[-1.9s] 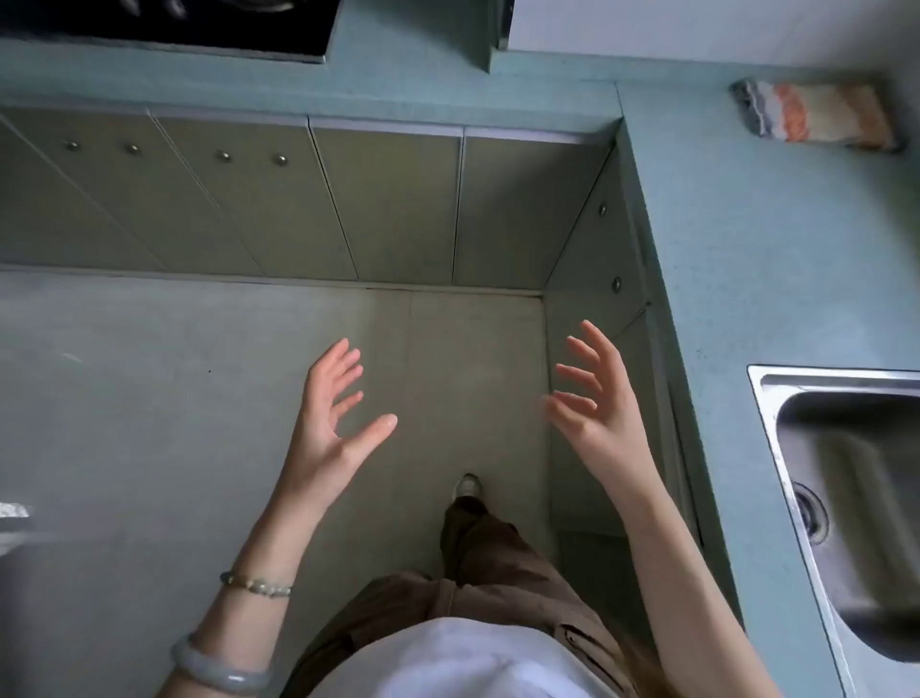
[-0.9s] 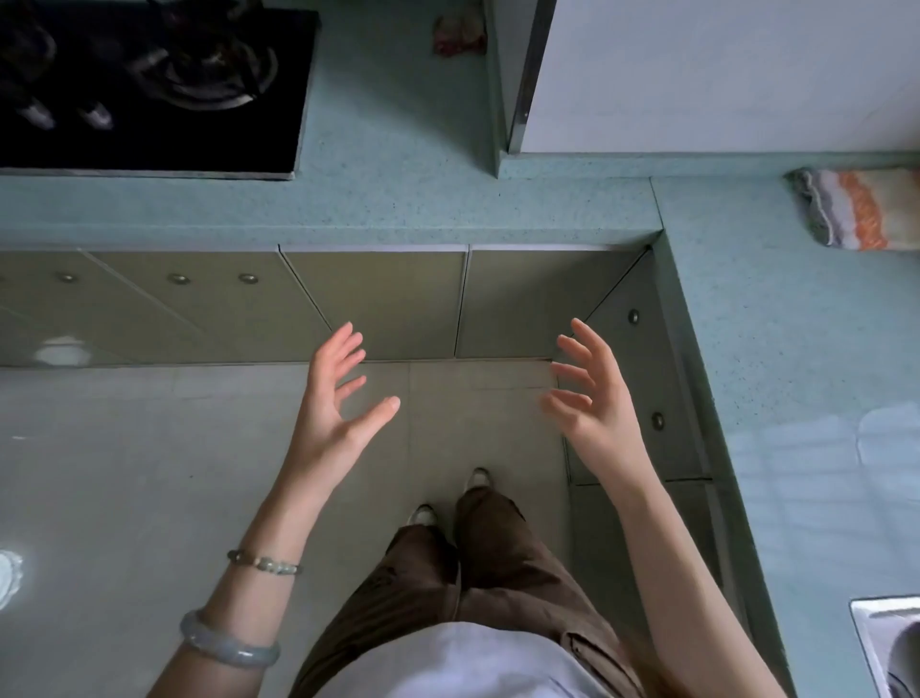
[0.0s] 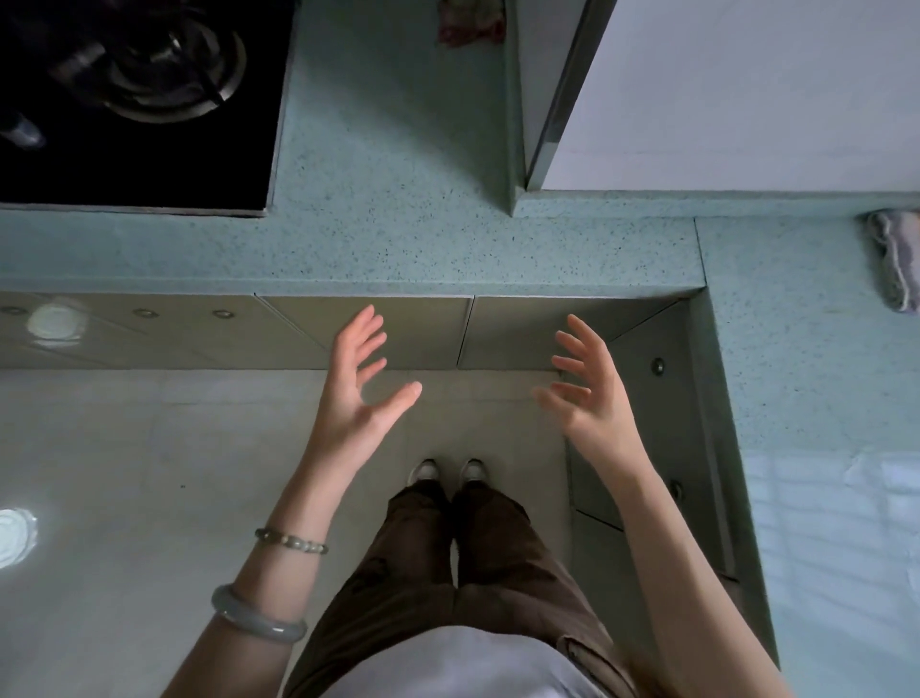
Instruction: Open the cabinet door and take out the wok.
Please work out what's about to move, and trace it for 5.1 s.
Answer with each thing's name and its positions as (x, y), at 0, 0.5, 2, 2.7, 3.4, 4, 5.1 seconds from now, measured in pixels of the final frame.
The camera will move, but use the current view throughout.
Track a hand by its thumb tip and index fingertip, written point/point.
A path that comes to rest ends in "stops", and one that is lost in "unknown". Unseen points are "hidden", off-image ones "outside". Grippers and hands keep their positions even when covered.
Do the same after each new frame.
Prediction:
olive cabinet door: (395, 331) (395, 331) (395, 331) (389, 351) (390, 436) (333, 475) (325, 444)
left hand: (421, 386)/(379, 311) (406, 416)/(370, 342) (436, 426)/(425, 387) (452, 313)/(452, 288) (397, 453)/(408, 419) (298, 510)/(255, 491) (435, 375)/(403, 349)
right hand: (537, 392)/(566, 319) (515, 410)/(543, 334) (491, 428)/(514, 392) (501, 379)/(518, 337) (444, 423)/(412, 411) (329, 505)/(269, 496) (480, 335)/(473, 319)

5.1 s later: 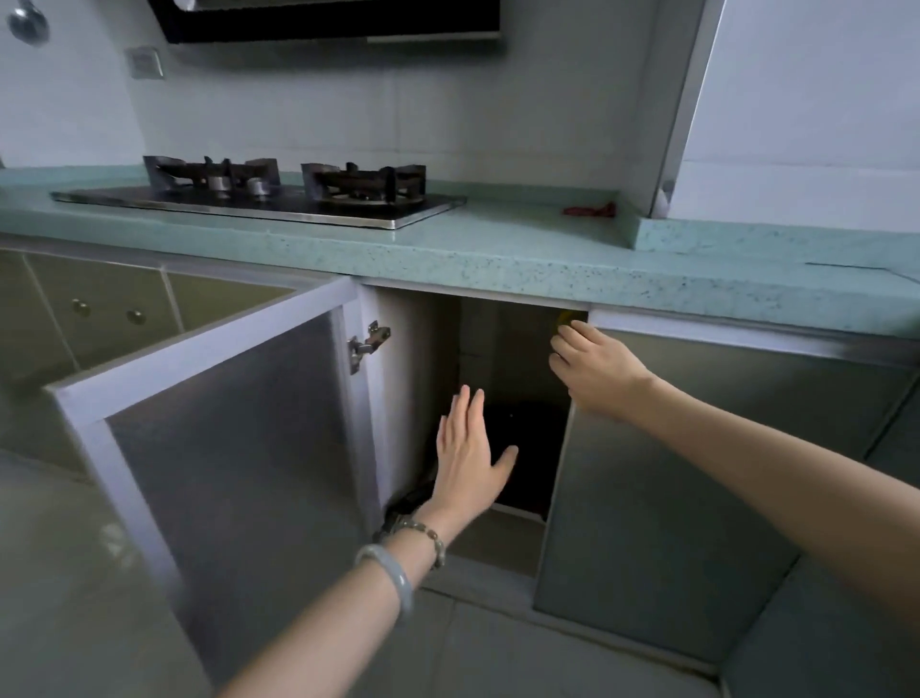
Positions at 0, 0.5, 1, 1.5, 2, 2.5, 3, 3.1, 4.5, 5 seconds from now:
olive cabinet door: (712, 489) (689, 488) (719, 547) (820, 612) (888, 621) (853, 658) stops
black wok: (510, 453) (510, 453) (510, 453) (510, 453) (510, 453) (510, 453) (510, 453) (510, 453) (483, 460) (475, 493)
left hand: (514, 443)/(477, 386) (604, 455)/(569, 401) (656, 565)/(646, 566) outside outside outside/(800, 646) (431, 524)/(417, 500) (423, 512)/(410, 493) (445, 491)/(428, 503) (416, 555)/(391, 576)
right hand: (589, 391)/(580, 370) (587, 380)/(578, 362) (625, 493)/(661, 485) outside outside outside (536, 544)/(543, 524) (520, 525)/(526, 512) (511, 497)/(523, 492) (513, 551)/(525, 530)

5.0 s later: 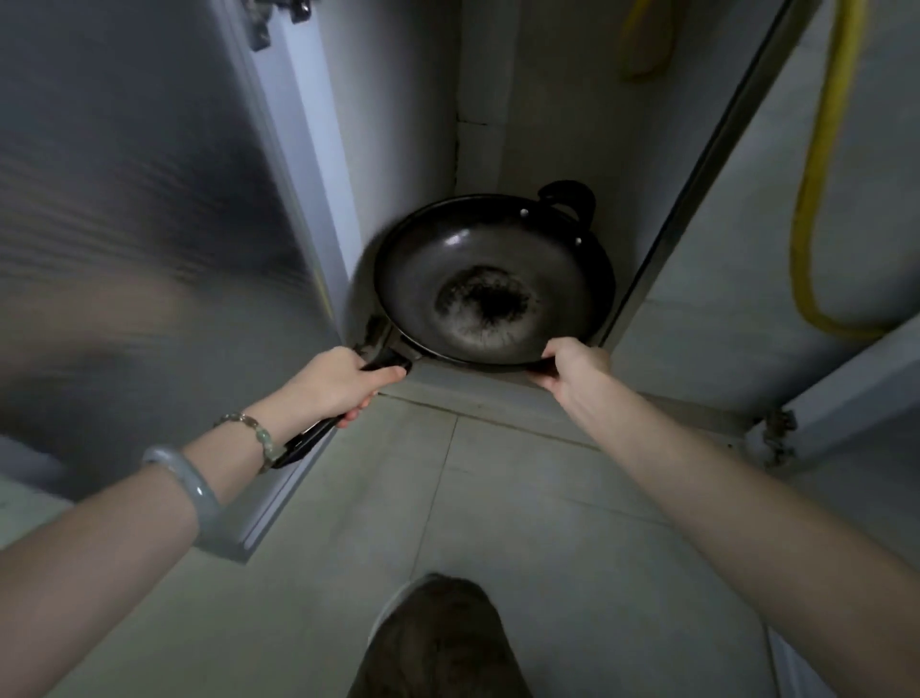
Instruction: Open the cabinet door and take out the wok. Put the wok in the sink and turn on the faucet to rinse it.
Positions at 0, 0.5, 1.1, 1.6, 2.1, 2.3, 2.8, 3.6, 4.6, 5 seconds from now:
black wok: (492, 285) (534, 378) (512, 328) hidden hidden hidden hidden hidden hidden hidden
left hand: (408, 368)/(372, 394) (375, 541)/(314, 599) (185, 572)/(18, 684) unknown
right hand: (542, 362)/(556, 339) (617, 495)/(616, 440) (610, 608)/(614, 523) unknown

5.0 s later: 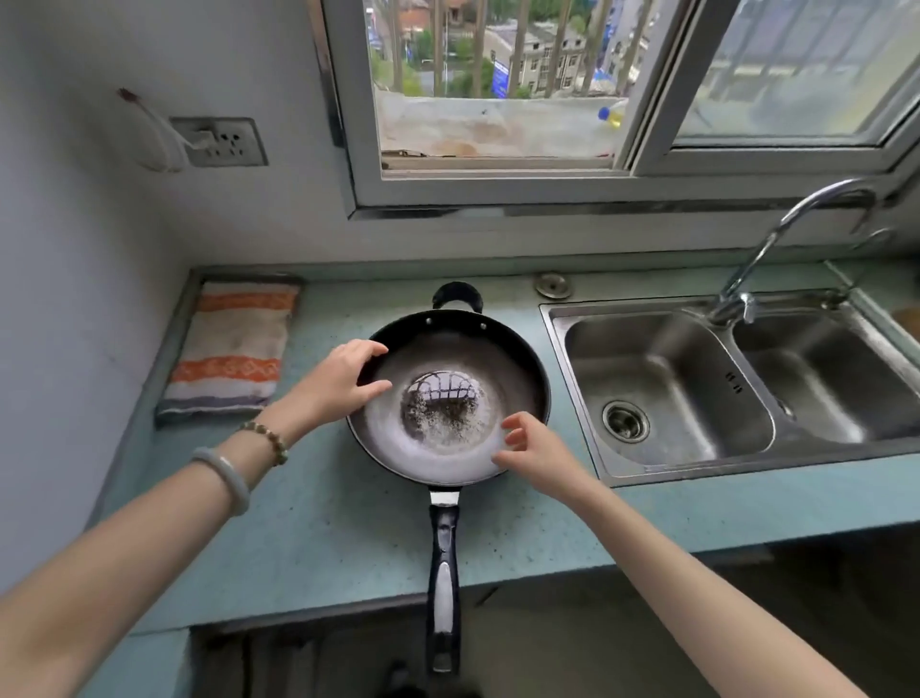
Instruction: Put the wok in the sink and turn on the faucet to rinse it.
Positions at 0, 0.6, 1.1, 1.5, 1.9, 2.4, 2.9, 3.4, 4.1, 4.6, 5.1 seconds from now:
black wok: (448, 399) (442, 396) (444, 416) (456, 430) (521, 440) (772, 485) (892, 440) (918, 392) (866, 371) (851, 369) (855, 370)
left hand: (387, 385)/(384, 352) (412, 365)/(418, 316) (419, 316)/(409, 287) (408, 318)/(385, 346) (461, 333)/(428, 354) (674, 367)/(630, 381) (778, 347)/(739, 361) (785, 350)/(790, 356) (757, 352)/(755, 361) (737, 354)/(733, 366) (746, 314)/(713, 312)
right hand: (493, 455)/(498, 430) (423, 532)/(458, 523) (558, 541)/(558, 529) (611, 512)/(610, 487) (698, 517)/(693, 489) outside outside outside outside outside/(918, 350) (912, 246)/(906, 231)

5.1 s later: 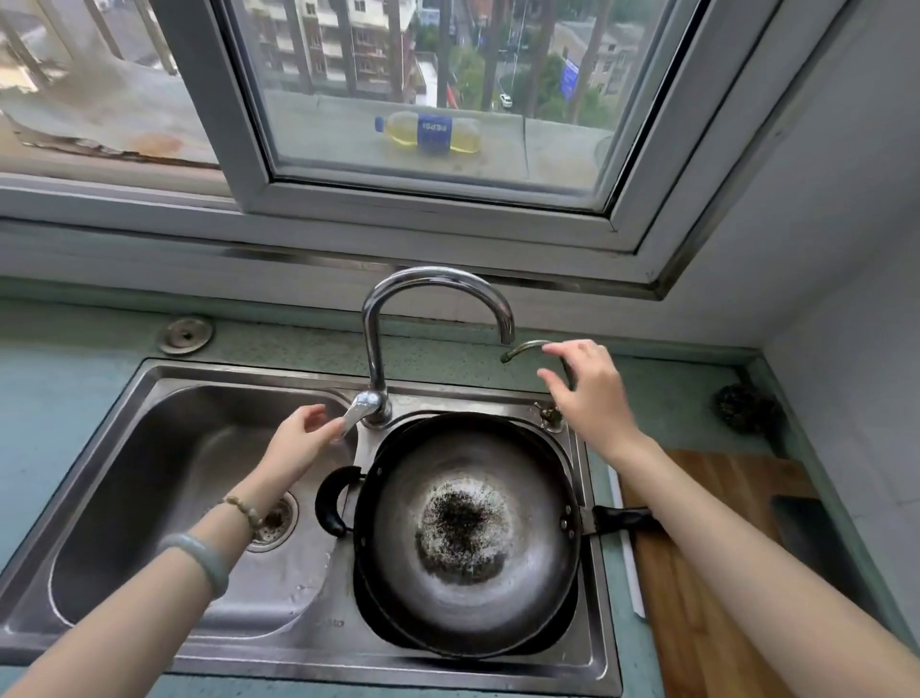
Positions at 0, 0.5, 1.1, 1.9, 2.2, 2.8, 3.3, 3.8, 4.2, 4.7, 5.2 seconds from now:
black wok: (467, 533) (467, 533) (467, 533) (467, 533) (467, 533) (468, 535) (473, 540) (474, 524) (462, 552) (476, 535) (479, 528)
chrome gooseneck faucet spout: (428, 275) (416, 289) (401, 307) (406, 308) (411, 317) stops
left hand: (342, 424)/(324, 411) (340, 437)/(343, 424) (346, 427)/(348, 430) (351, 419)/(350, 426) (325, 428)/(328, 438) (328, 501)/(332, 508) (316, 503)/(316, 516) (313, 501)/(322, 503) (307, 472)/(306, 477) (315, 504)/(318, 511) (327, 458)/(326, 455)
right hand: (542, 376)/(547, 352) (493, 373)/(494, 337) (457, 421)/(463, 397) (454, 420)/(459, 395) (458, 472)/(449, 463) (619, 533)/(608, 504) (632, 526)/(621, 508) (645, 497)/(630, 474) (620, 568)/(600, 527) (633, 512)/(613, 473) (617, 555)/(614, 516)

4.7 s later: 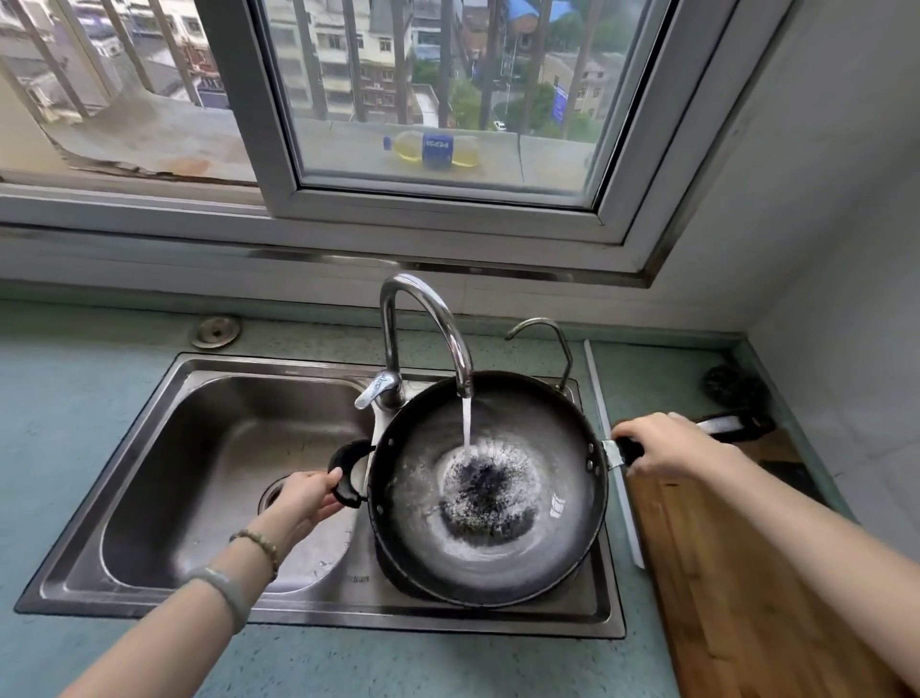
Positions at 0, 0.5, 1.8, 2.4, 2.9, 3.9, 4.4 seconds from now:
black wok: (487, 488) (492, 479) (502, 506) (589, 478) (618, 498) (537, 505) (436, 501)
left hand: (340, 473)/(343, 478) (351, 426)/(350, 425) (349, 458)/(348, 471) (440, 445)/(450, 460) (477, 426)/(474, 460) (384, 422)/(377, 457) (249, 411)/(250, 460)
right hand: (627, 466)/(609, 435) (616, 511)/(612, 478) (635, 512)/(628, 482) (745, 449)/(738, 426) (803, 483)/(803, 462) (668, 508)/(656, 475) (553, 476)/(527, 454)

